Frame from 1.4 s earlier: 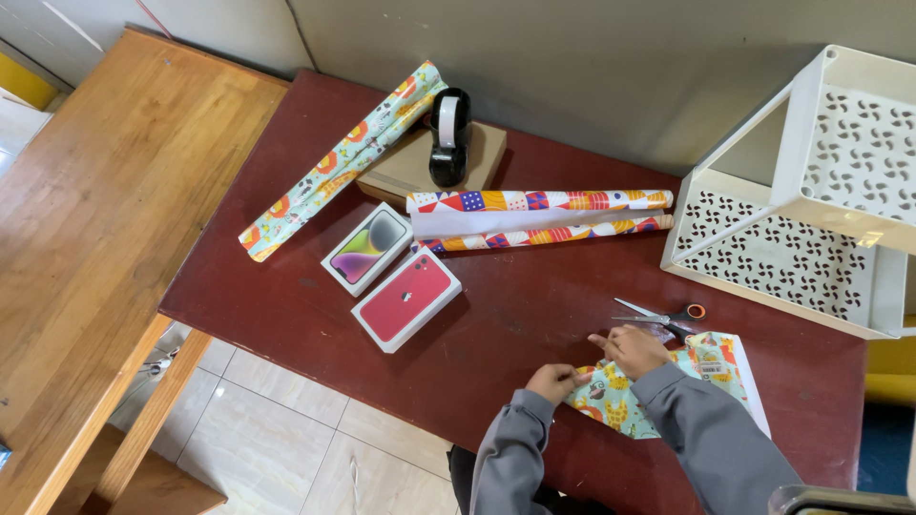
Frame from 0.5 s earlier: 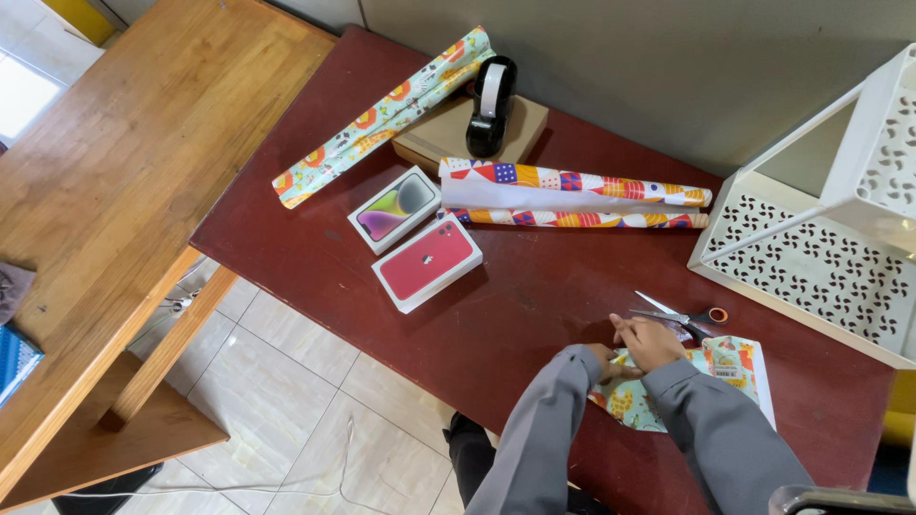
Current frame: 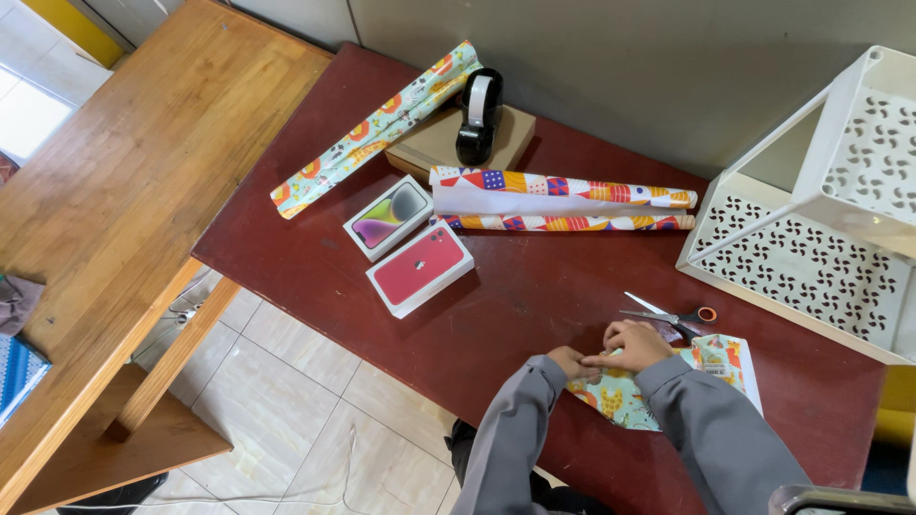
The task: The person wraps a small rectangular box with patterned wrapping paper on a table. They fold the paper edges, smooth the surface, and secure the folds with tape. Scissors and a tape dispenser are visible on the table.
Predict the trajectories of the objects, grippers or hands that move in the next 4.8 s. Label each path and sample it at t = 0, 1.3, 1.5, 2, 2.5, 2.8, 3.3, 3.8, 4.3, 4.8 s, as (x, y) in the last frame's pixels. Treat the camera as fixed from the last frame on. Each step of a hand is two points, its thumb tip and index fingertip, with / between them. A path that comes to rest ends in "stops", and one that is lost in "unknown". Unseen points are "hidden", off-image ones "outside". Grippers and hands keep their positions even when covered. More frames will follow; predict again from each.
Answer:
box wrapped in mint animal-print paper: (651, 386) (658, 379) (666, 377) (657, 375) (672, 379) (676, 385) (663, 376) (650, 379) (652, 393) (650, 388)
left hand: (602, 373)/(597, 370) (589, 370)/(580, 360) (577, 365)/(577, 357) (570, 347)/(570, 345) (599, 362)/(593, 350) (600, 372)/(593, 361) (574, 383)/(592, 369) (557, 402)/(582, 390) (587, 379)/(609, 353) (603, 363)/(642, 372)
right hand: (589, 365)/(613, 358) (588, 356)/(604, 354) (582, 367)/(609, 365) (587, 367)/(600, 356) (590, 385)/(598, 353) (600, 391)/(615, 349) (600, 397)/(607, 351) (601, 399)/(650, 363) (633, 446)/(684, 423) (629, 447)/(664, 424)

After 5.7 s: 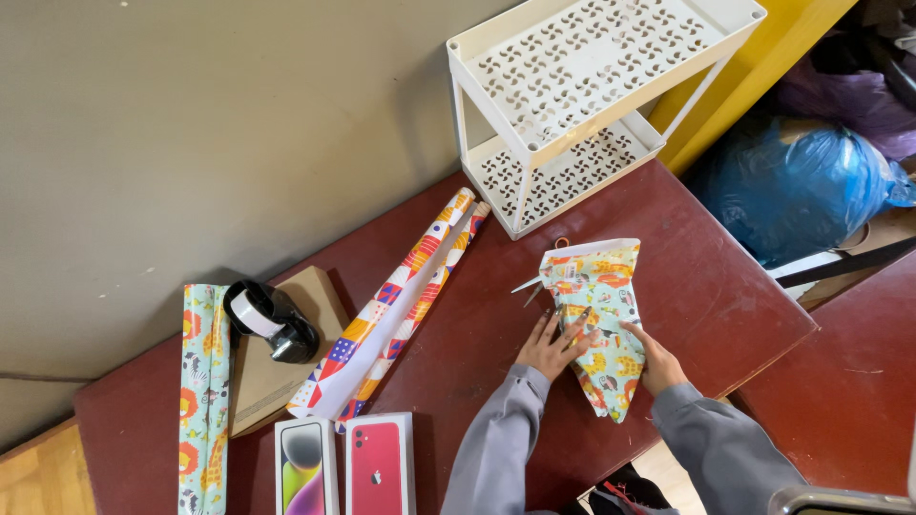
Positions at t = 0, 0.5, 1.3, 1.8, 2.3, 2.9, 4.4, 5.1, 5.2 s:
box wrapped in mint animal-print paper: (600, 323) (594, 331) (590, 343) (583, 343) (587, 347) (585, 345) (598, 355) stops
left hand: (566, 360)/(594, 333) (556, 350)/(577, 322) (597, 374)/(589, 342) (595, 376)/(593, 342) (611, 384)/(602, 351) (597, 364)/(582, 340) (613, 354)/(618, 346) (605, 356)/(587, 316) (599, 371)/(580, 324)
right hand: (632, 365)/(625, 325) (631, 366)/(620, 324) (610, 355)/(612, 314) (603, 346)/(604, 322) (610, 351)/(594, 325) (608, 336)/(593, 322) (621, 347)/(590, 336) (594, 354)/(584, 329) (595, 351)/(591, 328)

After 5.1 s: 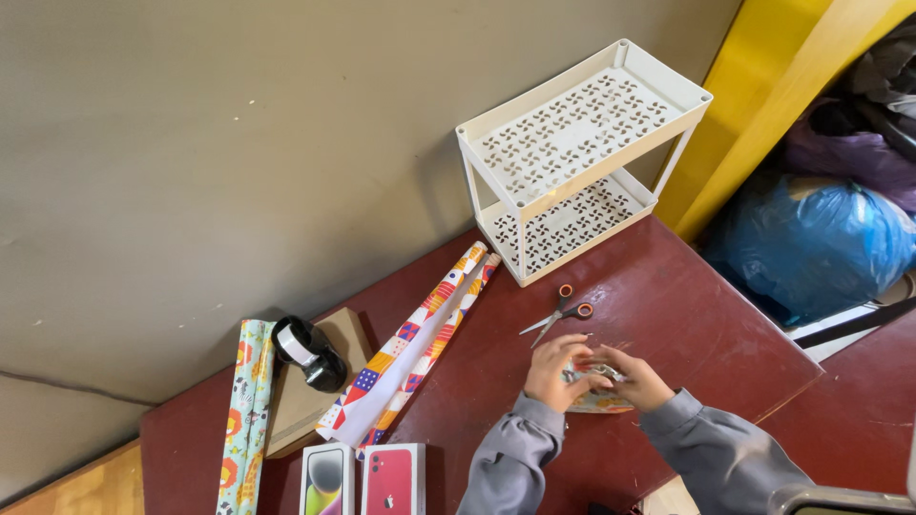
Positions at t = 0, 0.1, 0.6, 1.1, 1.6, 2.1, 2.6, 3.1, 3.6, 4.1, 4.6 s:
box wrapped in mint animal-print paper: (595, 386) (597, 386) (594, 388) (585, 394) (587, 394) (589, 394) (587, 405) (587, 400) (595, 391) (592, 397) (592, 401)
left hand: (602, 383)/(583, 344) (597, 397)/(577, 352) (575, 379)/(572, 363) (567, 384)/(571, 365) (565, 383)/(574, 367) (569, 386)/(577, 371) (581, 390)/(578, 371) (595, 406)/(582, 381) (623, 404)/(613, 378) (611, 393)/(600, 381) (598, 405)/(597, 392)
right hand: (598, 384)/(587, 360) (597, 381)/(594, 359) (610, 379)/(607, 368) (614, 389)/(601, 372) (612, 383)/(603, 370) (607, 385)/(599, 373) (600, 383)/(592, 369) (600, 431)/(596, 357) (622, 419)/(610, 357) (613, 413)/(603, 366) (618, 431)/(608, 397)

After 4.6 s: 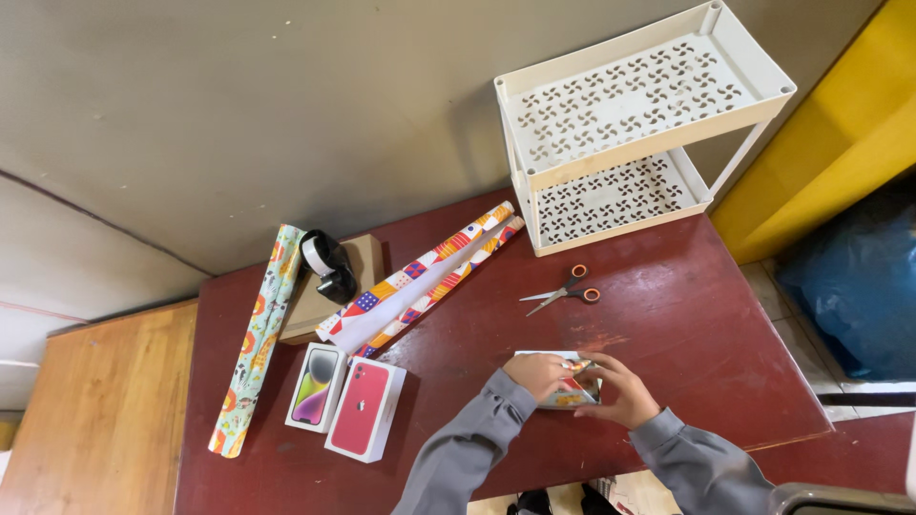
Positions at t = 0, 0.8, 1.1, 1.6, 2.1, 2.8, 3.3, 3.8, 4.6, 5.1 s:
left hand: (571, 386)/(575, 375) (570, 369)/(578, 370) (576, 372)/(581, 371) (566, 366)/(580, 362) (577, 362)/(577, 335) (546, 363)/(547, 353) (555, 373)/(550, 357) (557, 370)/(552, 362) stops
right hand: (580, 415)/(582, 383) (573, 407)/(569, 366) (595, 367)/(586, 346) (587, 362)/(576, 343) (577, 370)/(575, 349) (568, 372)/(571, 352) (580, 364)/(578, 352) (577, 362)/(580, 352) (577, 359)/(580, 347) (577, 369)/(570, 348)

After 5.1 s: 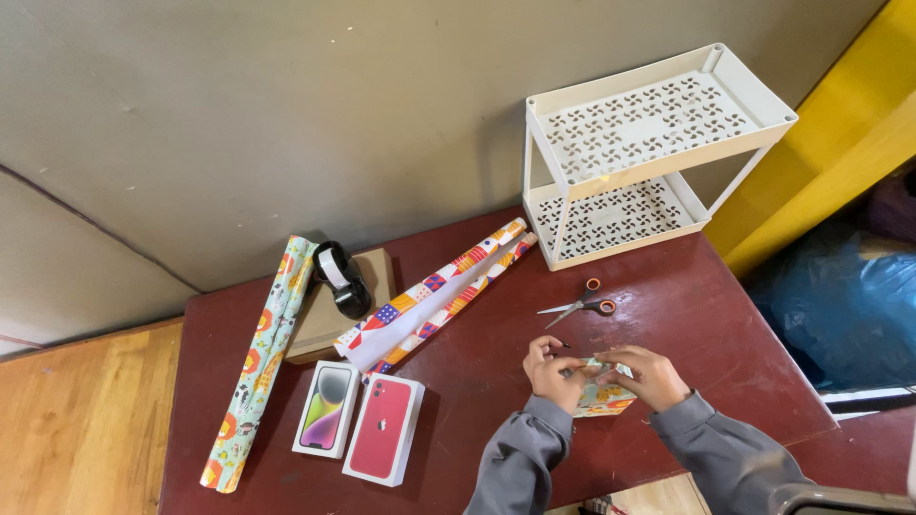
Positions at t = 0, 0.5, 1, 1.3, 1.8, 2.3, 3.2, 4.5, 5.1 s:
left hand: (591, 370)/(584, 368) (586, 395)/(567, 377) (583, 392)/(580, 381) (589, 386)/(580, 378) (588, 367)/(592, 357) (587, 361)/(595, 354) (588, 357)/(585, 355) (589, 371)/(576, 339) (592, 370)/(581, 346)

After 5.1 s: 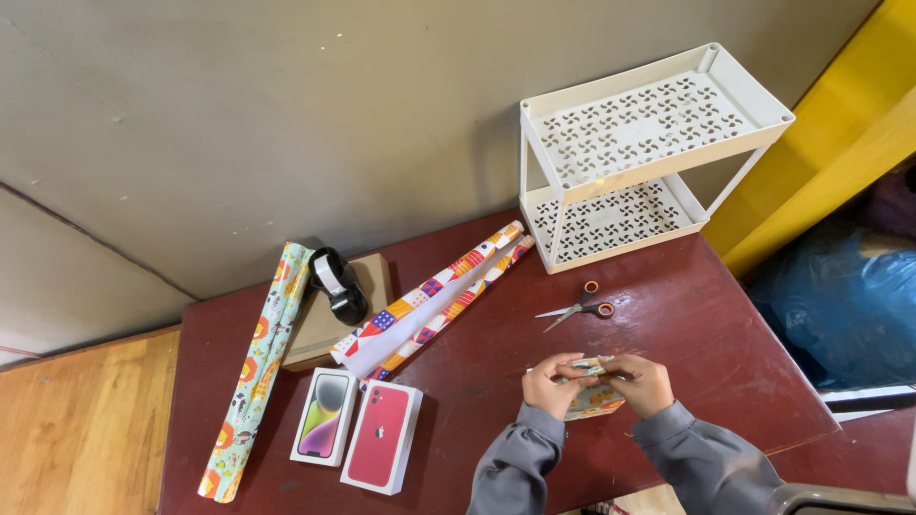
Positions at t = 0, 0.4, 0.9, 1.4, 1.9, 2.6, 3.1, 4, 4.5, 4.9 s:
box wrapped in mint animal-print paper: (588, 392) (588, 390) (585, 392) (587, 391) (589, 389) (594, 393) (590, 388) (549, 365) stops
left hand: (592, 379)/(582, 355) (586, 384)/(578, 370) (579, 384)/(577, 374) (582, 378)/(577, 374) (578, 372)/(575, 371) (585, 377)/(580, 376) (577, 367)/(570, 361) (563, 442)/(578, 428) (581, 455)/(585, 443) (594, 447)/(586, 443)
right hand: (605, 378)/(602, 363) (607, 378)/(606, 365) (601, 379)/(604, 369) (601, 376)/(603, 367) (601, 375)/(604, 362) (605, 372)/(606, 354) (599, 361)/(600, 352) (607, 440)/(596, 430) (612, 448)/(598, 437) (606, 441)/(601, 430)

